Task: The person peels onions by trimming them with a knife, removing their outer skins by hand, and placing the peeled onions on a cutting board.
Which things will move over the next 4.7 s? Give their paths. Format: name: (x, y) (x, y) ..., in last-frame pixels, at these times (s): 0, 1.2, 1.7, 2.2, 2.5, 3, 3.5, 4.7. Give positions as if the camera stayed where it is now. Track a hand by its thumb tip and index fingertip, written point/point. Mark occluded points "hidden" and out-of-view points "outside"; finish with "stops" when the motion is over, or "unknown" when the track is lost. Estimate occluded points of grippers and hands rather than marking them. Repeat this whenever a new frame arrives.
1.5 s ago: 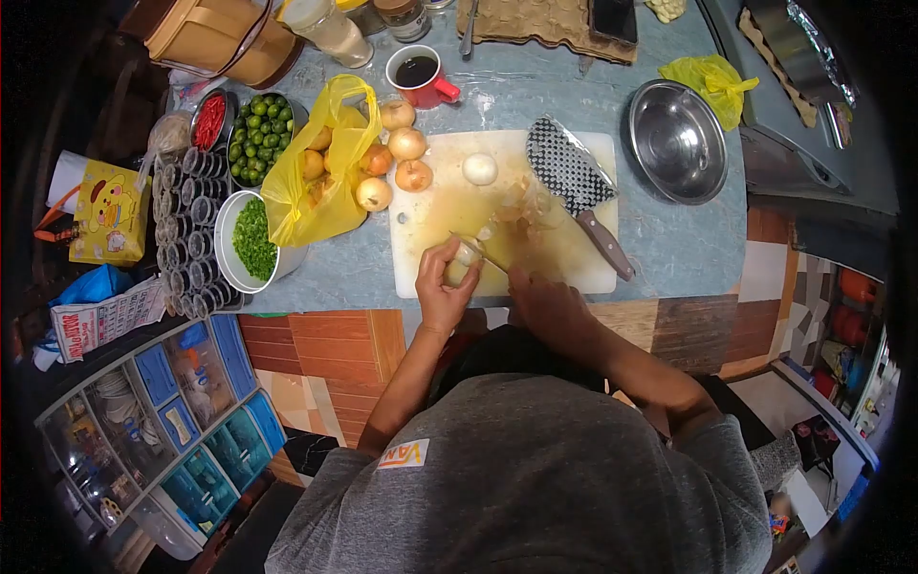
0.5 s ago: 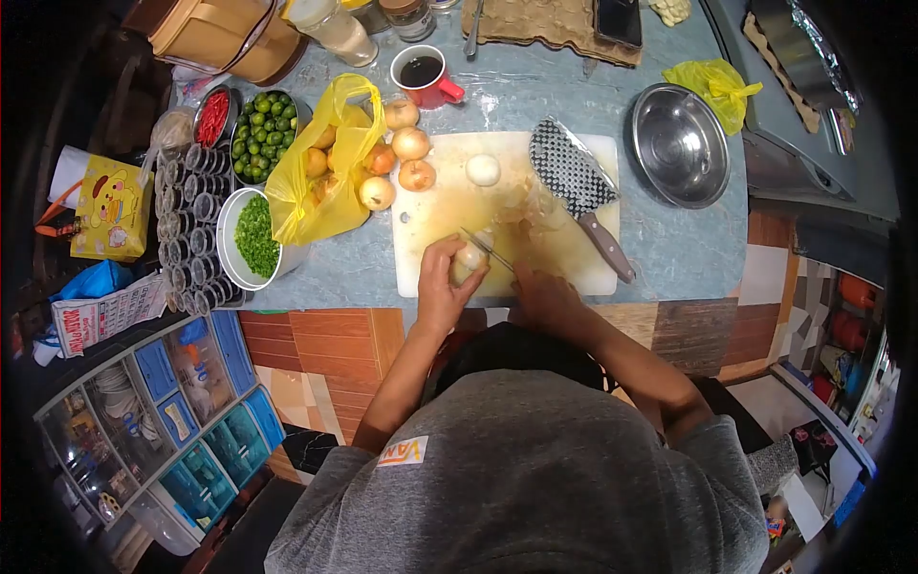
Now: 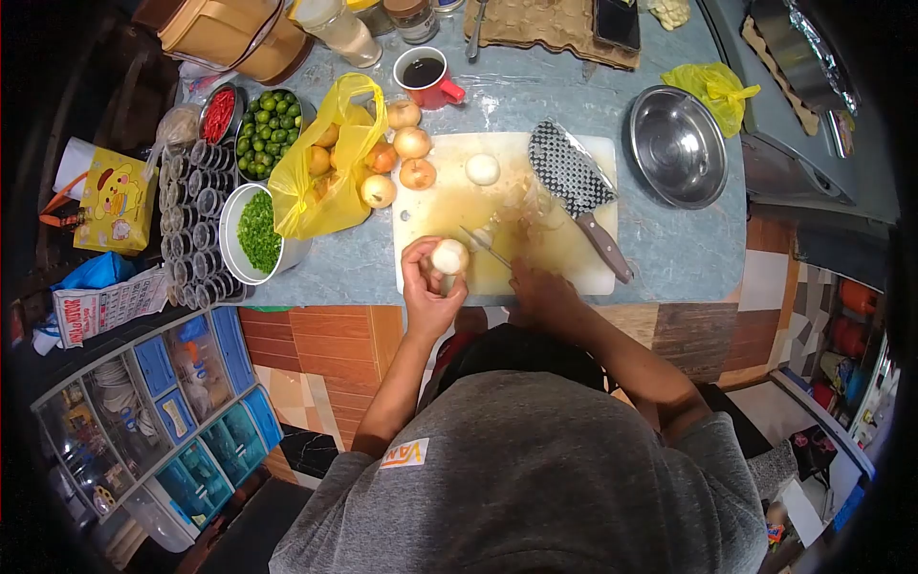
small dark-bladed knife: (496, 255) (508, 234) (505, 224) (518, 202) (503, 207) (500, 212) (493, 255) (494, 215)
small pale onion: (449, 258) (482, 258) (479, 239) (473, 224) (477, 226) (478, 232) (464, 211) (475, 232)
left hand: (464, 277)/(434, 243) (469, 269)/(484, 222) (463, 225)/(484, 207) (462, 229)/(471, 200) (473, 236)/(478, 197) (475, 237)/(480, 201) (437, 206)/(457, 193) (470, 230)/(477, 204)
right hand: (514, 286)/(521, 276) (507, 270)/(529, 240) (506, 248)/(534, 226) (510, 226)/(530, 211) (497, 236)/(517, 210) (497, 238)/(520, 220) (493, 274)/(515, 255) (491, 241)/(515, 219)

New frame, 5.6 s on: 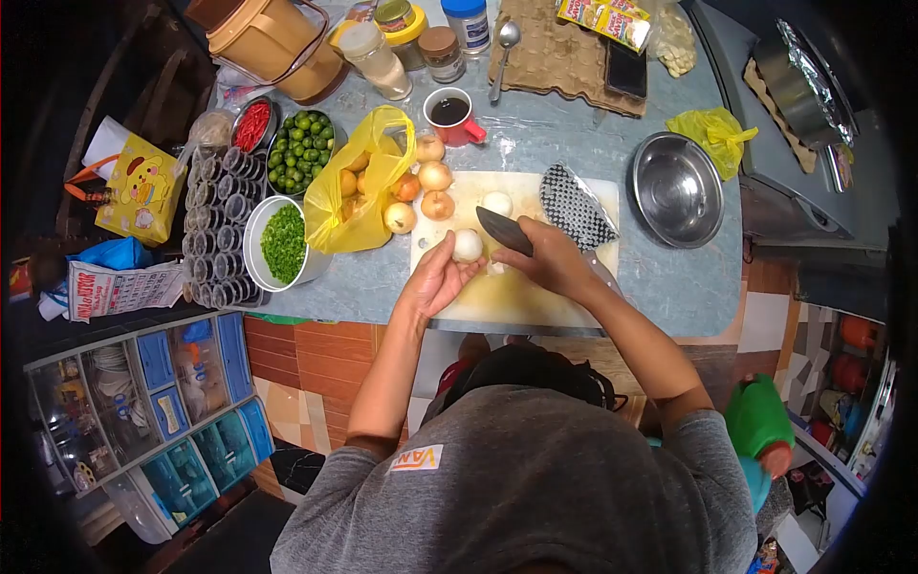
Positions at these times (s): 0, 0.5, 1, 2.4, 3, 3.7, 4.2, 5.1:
small dark-bladed knife: (509, 234) (496, 230) (494, 234) (497, 243) (501, 280) (492, 245) (490, 255) (495, 238)
small pale onion: (466, 245) (471, 243) (469, 250) (479, 261) (472, 245) (477, 263) (474, 268) (481, 247)
left hand: (444, 234)/(472, 233) (447, 227)/(482, 225) (448, 232)/(481, 229) (463, 245)/(489, 238) (450, 230)/(474, 229) (459, 244)/(484, 239) (457, 249)/(482, 243) (459, 234)/(483, 228)
right hand: (497, 259)/(519, 241) (483, 261)/(512, 235) (480, 263)/(510, 241) (486, 272)/(511, 250) (498, 297)/(518, 281) (485, 278)/(506, 250) (481, 279)/(507, 258) (489, 267)/(513, 242)

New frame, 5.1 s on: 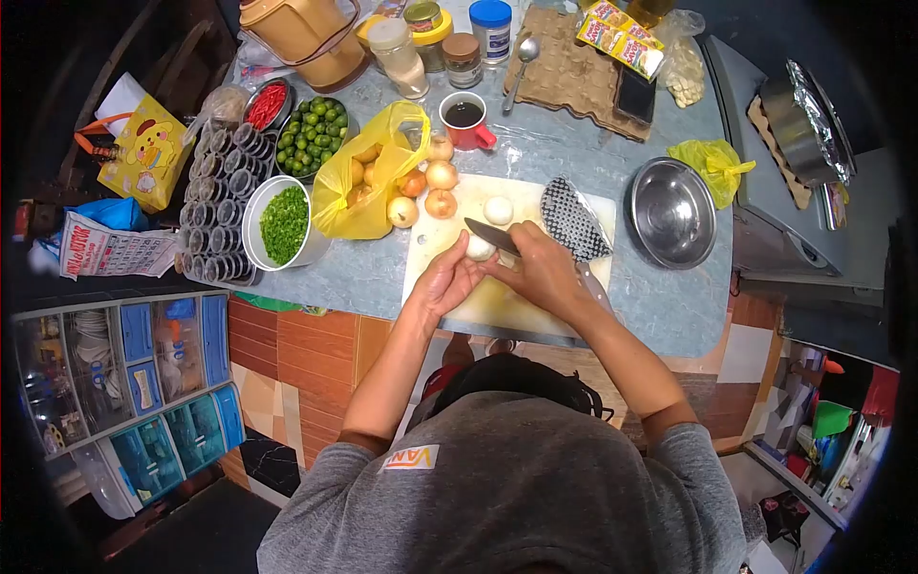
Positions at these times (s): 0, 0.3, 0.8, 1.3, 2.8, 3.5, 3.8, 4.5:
small dark-bladed knife: (496, 238) (492, 234) (527, 200) (529, 216) (484, 305) (480, 283) (475, 282) (472, 269)
small pale onion: (480, 247) (475, 244) (472, 245) (479, 234) (473, 223) stops
orange-skinned onion: (440, 204) (440, 204) (440, 204) (440, 204) (436, 221) (458, 282) stops
left hand: (461, 232)/(484, 229) (459, 232)/(478, 227) (451, 234)/(476, 232) (487, 248)/(476, 217) (442, 233)/(435, 207) (471, 289)/(457, 268) stops
right hand: (488, 265)/(514, 244) (487, 249)/(507, 241) (522, 213)/(540, 217) (530, 239)/(546, 232) (505, 321)/(504, 305) (500, 310)/(505, 304) (499, 321)/(505, 308) (487, 305)/(491, 293)

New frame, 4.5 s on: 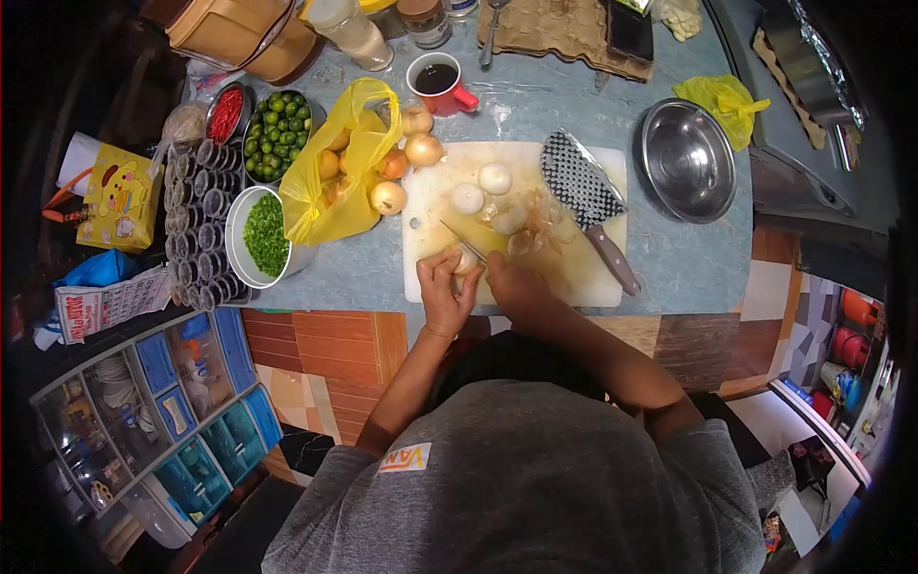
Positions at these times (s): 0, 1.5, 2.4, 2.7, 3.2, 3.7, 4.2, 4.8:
small dark-bladed knife: (473, 250) (479, 270) (459, 261) (464, 261) (478, 267) (543, 223) (518, 236) (470, 242)
orange-skinned onion: (465, 261) (453, 277) (452, 282) (454, 282) (444, 279) (489, 235) (496, 252) (454, 265)
left hand: (478, 272)/(458, 252) (467, 279)/(451, 260) (469, 282)/(449, 269) (469, 280)/(448, 268) (465, 287)/(434, 263) (501, 254)/(479, 220) (502, 272)/(502, 227) (471, 291)/(466, 260)
right hand: (496, 287)/(499, 273) (513, 305)/(512, 290) (503, 311)/(492, 275) (498, 314)/(495, 277) (505, 318)/(504, 281) (559, 260)/(562, 255) (517, 268)/(539, 240) (471, 282)/(498, 246)

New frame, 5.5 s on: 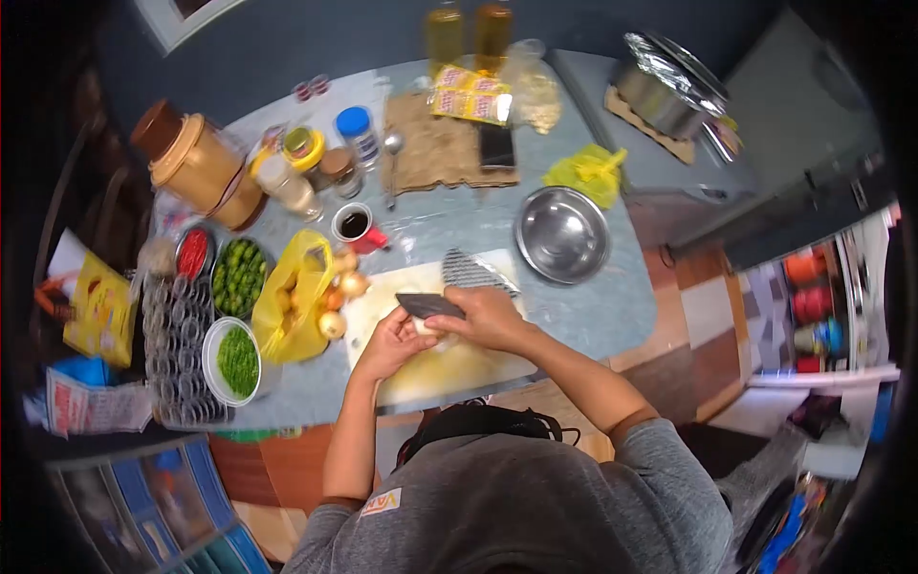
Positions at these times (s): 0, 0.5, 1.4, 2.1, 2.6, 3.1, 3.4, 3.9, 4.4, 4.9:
small dark-bladed knife: (433, 306) (478, 303) (474, 290) (467, 301) (471, 320) (463, 314) (461, 324) (461, 319) (425, 300) (420, 310)
orange-skinned onion: (426, 324) (455, 319) (453, 310) (441, 312) (432, 306) (424, 324) (428, 334) (422, 323) (406, 309) (406, 312)
left hand: (437, 341)/(433, 300) (462, 341)/(468, 310) (453, 334)/(468, 295) (446, 328)/(453, 298) (420, 296)/(437, 303) (412, 313)/(429, 314) (421, 323)/(435, 325) (409, 312)/(430, 308) (393, 295)/(417, 291) (399, 288)/(420, 291)
right hand: (431, 328)/(457, 312) (475, 330)/(496, 309) (467, 317)/(490, 296) (462, 320)/(486, 318) (457, 335)/(479, 334) (453, 337)/(474, 324) (451, 342)/(469, 333) (438, 335)/(461, 322) (403, 322)/(433, 309) (408, 325)/(439, 329)

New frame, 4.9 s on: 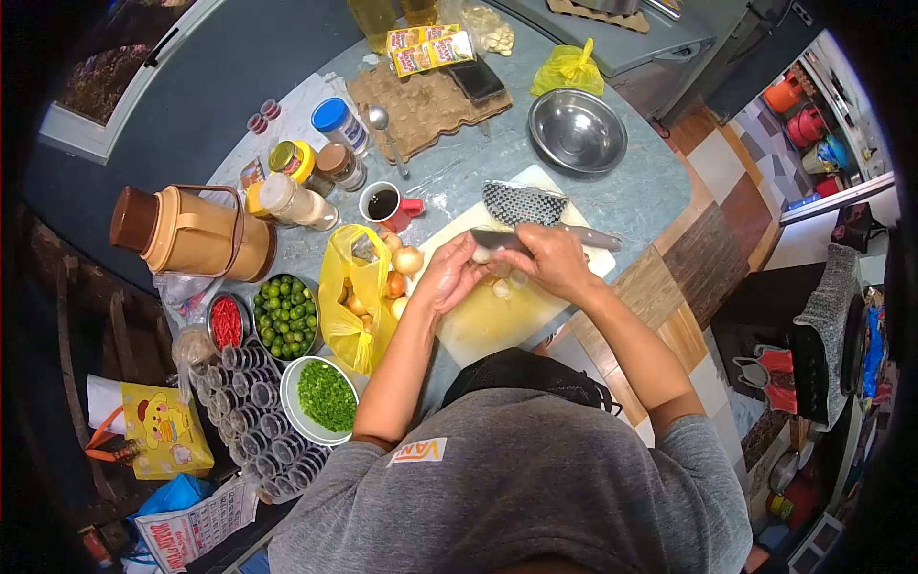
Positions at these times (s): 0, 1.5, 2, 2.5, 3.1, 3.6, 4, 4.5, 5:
small dark-bladed knife: (501, 241) (497, 285) (516, 249) (495, 241) (495, 287) (514, 261) (492, 246) (486, 282) (507, 298)
orange-skinned onion: (483, 253) (480, 248) (478, 254) (479, 260) (479, 258) (473, 260) (482, 266) (479, 265) (469, 270)
left hand: (467, 232)/(487, 228) (463, 233)/(482, 234) (461, 239)/(479, 237) (468, 240)/(487, 233) (467, 238)/(490, 246) (454, 239)/(484, 249) (466, 247)/(489, 252) (463, 244)/(489, 251) (461, 248)/(482, 255)
right hand: (497, 260)/(526, 252) (493, 303)/(516, 286) (504, 279)/(526, 258) (487, 268)/(510, 250) (496, 301)/(514, 284) (509, 282)/(529, 268) (487, 272)/(512, 253) (490, 296)/(511, 284) (511, 312)/(533, 299)

